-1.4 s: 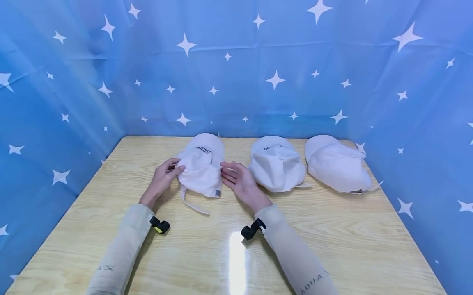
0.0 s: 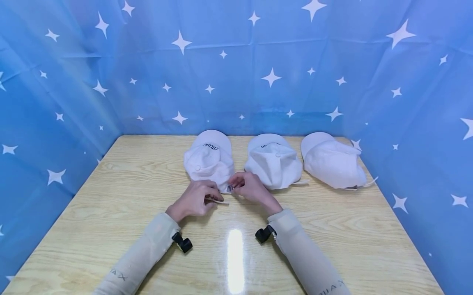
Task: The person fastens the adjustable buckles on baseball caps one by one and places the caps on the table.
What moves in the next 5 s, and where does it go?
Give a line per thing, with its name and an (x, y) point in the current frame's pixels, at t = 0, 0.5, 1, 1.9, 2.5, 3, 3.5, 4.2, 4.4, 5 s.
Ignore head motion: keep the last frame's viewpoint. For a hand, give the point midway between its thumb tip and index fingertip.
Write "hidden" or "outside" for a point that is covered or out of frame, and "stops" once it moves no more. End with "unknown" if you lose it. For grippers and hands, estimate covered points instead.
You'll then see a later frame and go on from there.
left hand: (223, 204) (223, 197) (222, 189) (223, 182) (225, 187) (226, 189) (228, 189) (232, 186) (231, 187) (224, 187)
right hand: (236, 189) (235, 189) (235, 186) (235, 193) (235, 180) (235, 179) (235, 179) (235, 180) (234, 181) (232, 184)

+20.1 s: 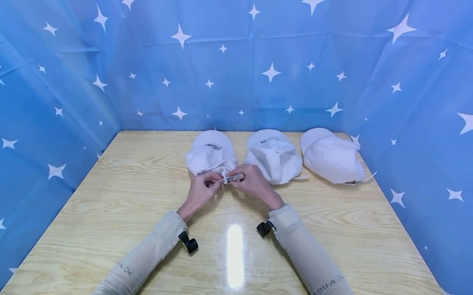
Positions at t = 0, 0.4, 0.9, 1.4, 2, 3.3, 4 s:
left hand: (229, 182) (230, 183) (230, 182) (230, 181) (231, 182) (230, 183) (225, 173)

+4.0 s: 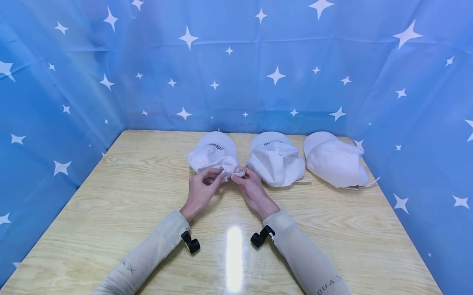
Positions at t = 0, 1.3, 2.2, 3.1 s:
left hand: (228, 174) (204, 159) (199, 161) (194, 159)
right hand: (240, 177) (251, 170) (245, 167) (244, 168)

